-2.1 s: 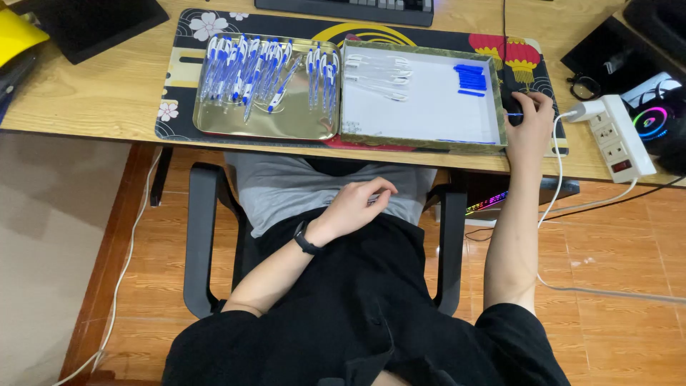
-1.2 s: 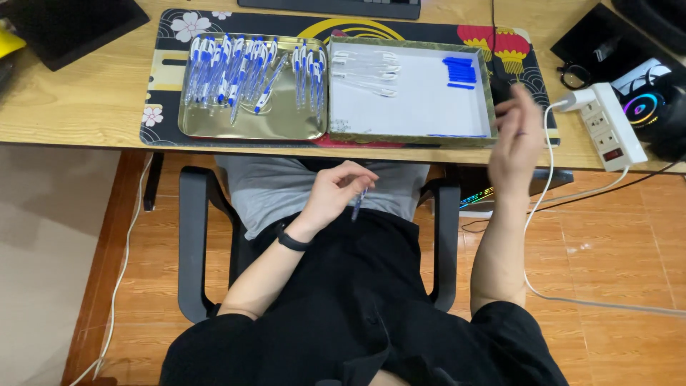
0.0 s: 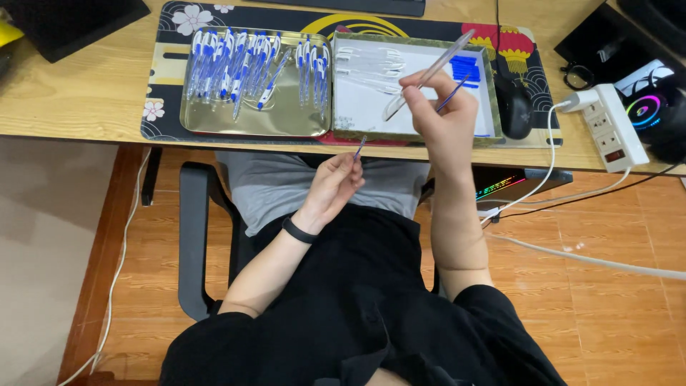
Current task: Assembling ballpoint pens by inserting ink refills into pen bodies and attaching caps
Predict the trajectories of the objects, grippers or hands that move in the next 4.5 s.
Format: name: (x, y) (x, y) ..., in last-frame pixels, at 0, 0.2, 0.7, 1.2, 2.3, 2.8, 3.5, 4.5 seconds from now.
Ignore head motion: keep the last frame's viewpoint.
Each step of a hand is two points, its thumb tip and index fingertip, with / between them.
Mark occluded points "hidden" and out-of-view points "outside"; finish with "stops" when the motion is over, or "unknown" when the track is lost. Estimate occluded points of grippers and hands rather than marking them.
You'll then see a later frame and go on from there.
clear pen barrel with white clip: (429, 74) (428, 50) (365, 52) (367, 55) hidden hidden hidden hidden
blue ink refill: (452, 93) (456, 72) (385, 43) (385, 32) (391, 76) (377, 101) (449, 84) (461, 89)
blue ink refill: (359, 148) (350, 143) (345, 138) (345, 136) (354, 138) (344, 140) (450, 91) (467, 132)
left hand: (351, 159)/(353, 165) (345, 155)/(345, 160) (340, 150)/(341, 154) (341, 149)/(341, 151) (344, 147)/(349, 148) (337, 145)/(343, 146) (351, 155)/(365, 138) (359, 161)/(371, 155)
right hand: (408, 88)/(404, 86) (420, 60)/(411, 52) (381, 60)/(384, 53) (381, 46)/(389, 30) (365, 87)/(365, 81) (360, 107)/(353, 108) (440, 93)/(438, 95) (456, 95)/(453, 101)

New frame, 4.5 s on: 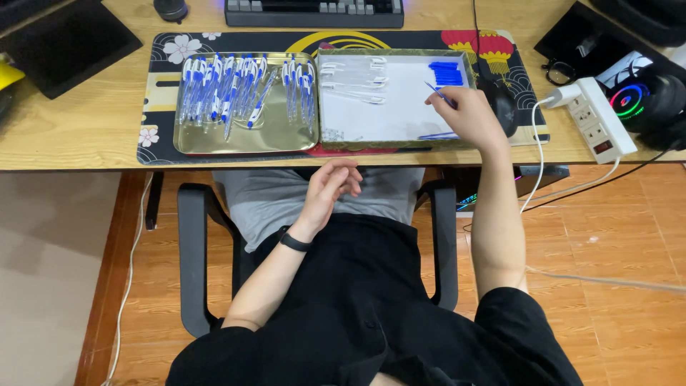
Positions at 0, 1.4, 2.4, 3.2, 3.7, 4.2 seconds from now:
blue ink refill: (437, 93) (436, 158) (382, 162) (365, 173) (374, 171) (361, 174)
clear pen with white clip: (263, 99) (263, 78) (329, 148) (327, 145) (311, 148) (306, 149)
left hand: (345, 170)/(356, 164) (259, 99)/(257, 85) (328, 161)/(346, 150) (338, 163)/(341, 149) (326, 157)/(330, 147) (330, 159)/(330, 146)
right hand: (433, 100)/(431, 106) (439, 146)/(412, 157) (364, 163)/(355, 157) (347, 173)/(340, 168) (353, 168)/(346, 164) (346, 169)/(339, 164)

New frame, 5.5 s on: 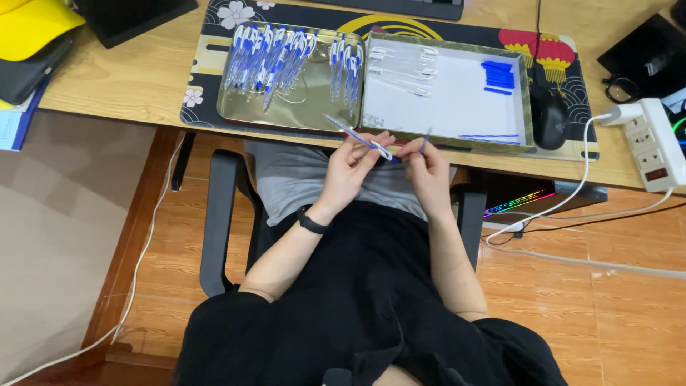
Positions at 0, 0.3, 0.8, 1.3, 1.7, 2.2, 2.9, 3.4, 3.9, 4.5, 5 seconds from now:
blue ink refill: (424, 143) (399, 166) (398, 165) (407, 157) (489, 134) (490, 84) (488, 78) (395, 162) (485, 127) (489, 112) (467, 101)
clear pen with white clip: (361, 138) (357, 135) (346, 126) (338, 122) (332, 120) (334, 119) (337, 117) (340, 124) (301, 112) (313, 108) (396, 78)
blue pen plunger cap: (394, 160) (393, 161) (393, 155) (398, 152) (465, 123) (496, 90) (502, 92) (507, 94) stops
blue ink refill: hidden hidden hidden (373, 144) (372, 148) (373, 152) (377, 154) (378, 154) (458, 126) (480, 137) hidden
left hand: (381, 148)/(381, 136) (373, 149)/(374, 135) (359, 138)/(359, 128) (349, 129)/(351, 123) (343, 129)/(344, 120) (347, 130)/(348, 121) (351, 131)/(352, 122) (356, 136)/(353, 125) (317, 120)/(316, 111) (330, 118)/(326, 108) (393, 100)/(394, 84)
right hand: (412, 152)/(399, 153) (380, 163)/(377, 169) (387, 163)/(381, 150) (403, 162)/(401, 150) (466, 129)/(460, 124) (500, 100)/(497, 88) (493, 86)/(498, 95) (383, 166)/(382, 147) (476, 130)/(470, 123) (486, 120)/(492, 122) (465, 106)/(463, 105)

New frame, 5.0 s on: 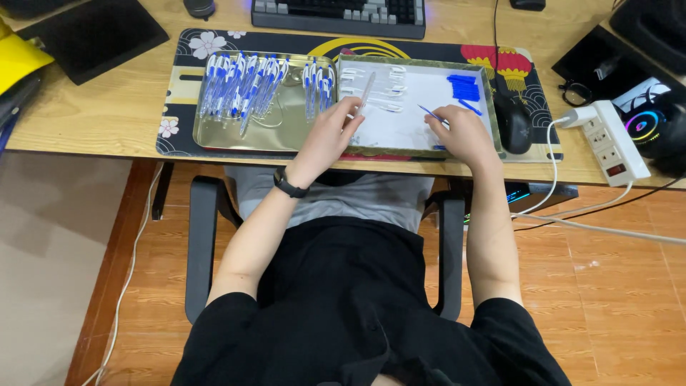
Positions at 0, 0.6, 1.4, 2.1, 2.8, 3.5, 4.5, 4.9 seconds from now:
blue ink refill: (433, 115) (435, 118) (376, 103) (388, 98) (419, 132) (407, 144) (391, 149) (399, 142)
clear pen with white clip: (363, 99) (386, 79) hidden hidden hidden hidden hidden hidden
clear pen with white clip: hidden hidden (270, 67) (352, 118) (359, 145) (349, 148) (360, 153) (366, 152)
blue pen plunger cap: hidden hidden hidden (369, 109) (374, 124) (349, 115) (353, 131) (375, 138)
left hand: (363, 119)/(362, 104) (366, 87)/(364, 81) (292, 87)/(286, 82) (362, 125)/(367, 99) (361, 156)/(358, 137) (345, 139)/(354, 133) (355, 150)/(358, 140) (373, 159)/(365, 145)
right hand: (431, 120)/(430, 118) (430, 120)/(432, 125) (375, 106)/(374, 105) (386, 107)/(381, 85) (407, 134)/(395, 129) (393, 138)/(388, 129) (378, 146)/(369, 144) (381, 147)/(378, 138)

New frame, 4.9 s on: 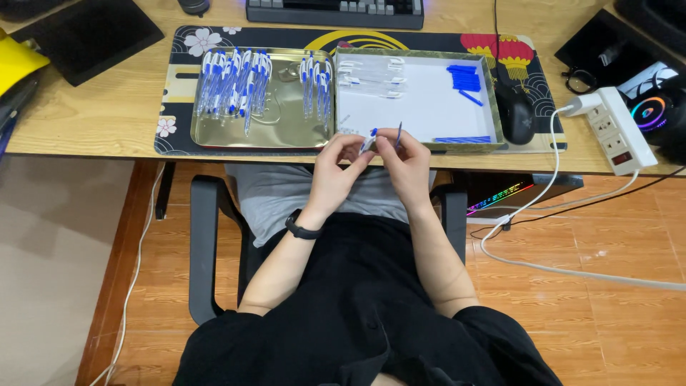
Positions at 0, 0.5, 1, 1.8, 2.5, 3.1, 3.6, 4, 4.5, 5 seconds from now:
blue ink refill: (399, 135) (429, 123) (455, 70) (445, 81) (395, 156) (389, 128) (410, 68) (377, 63) (379, 48) (393, 84)
clear pen with white clip: (366, 146) (374, 156) (360, 157) (359, 157) (354, 150) (358, 128) (389, 48) (367, 65) (365, 63) hidden
blue pen plunger cap: (374, 132) (392, 135) (459, 71) hidden hidden hidden hidden hidden hidden hidden
left hand: (372, 153)/(364, 139) (381, 167)/(380, 154) (364, 167)/(365, 156) (364, 168)/(364, 148) (323, 143)/(325, 127) (360, 166)/(364, 156) (356, 161)/(361, 156) (350, 158)/(355, 152) stops
right hand: (380, 140)/(378, 132) (400, 127)/(396, 123) (460, 73)/(465, 76) (438, 80)/(435, 77) (381, 164)/(367, 144) (357, 143)/(357, 133) (396, 66)/(388, 58) (375, 70)/(374, 63) (378, 55)/(375, 41) (360, 96)/(355, 94)

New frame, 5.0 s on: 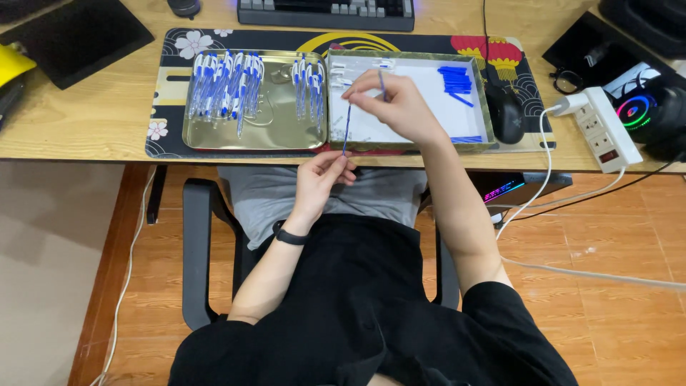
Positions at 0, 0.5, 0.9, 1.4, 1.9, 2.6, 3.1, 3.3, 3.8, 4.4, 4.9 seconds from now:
blue ink refill: (383, 86) (358, 106) (383, 117) (448, 115) (458, 88) (473, 95) (408, 123) (391, 154) (409, 168) (386, 172) (391, 168)
blue ink refill: (347, 129) (339, 125) (360, 124) (446, 130) hidden hidden hidden hidden hidden hidden hidden
clear pen with white clip: hidden hidden hidden hidden hidden (247, 81) (368, 162) (371, 182) (355, 185) (351, 180) (353, 174)
left hand: (343, 159)/(349, 153) (338, 155)/(343, 150) (338, 156)/(345, 144) (324, 151)/(336, 147) (292, 129)/(297, 119) (249, 108)/(250, 89) (361, 177)/(367, 159) (375, 193)/(382, 186) (363, 181)/(366, 173) (346, 163)/(362, 178) (356, 167)/(364, 157)
right hand: (350, 97)/(346, 96) (348, 118)/(348, 117) (356, 128)/(347, 124) (446, 136)/(447, 137) (456, 83)/(457, 94) (471, 85)/(450, 87) (416, 121)/(391, 114) (393, 151)/(369, 153) (424, 171)/(389, 150) (366, 168)/(360, 163) (376, 160)/(370, 155)

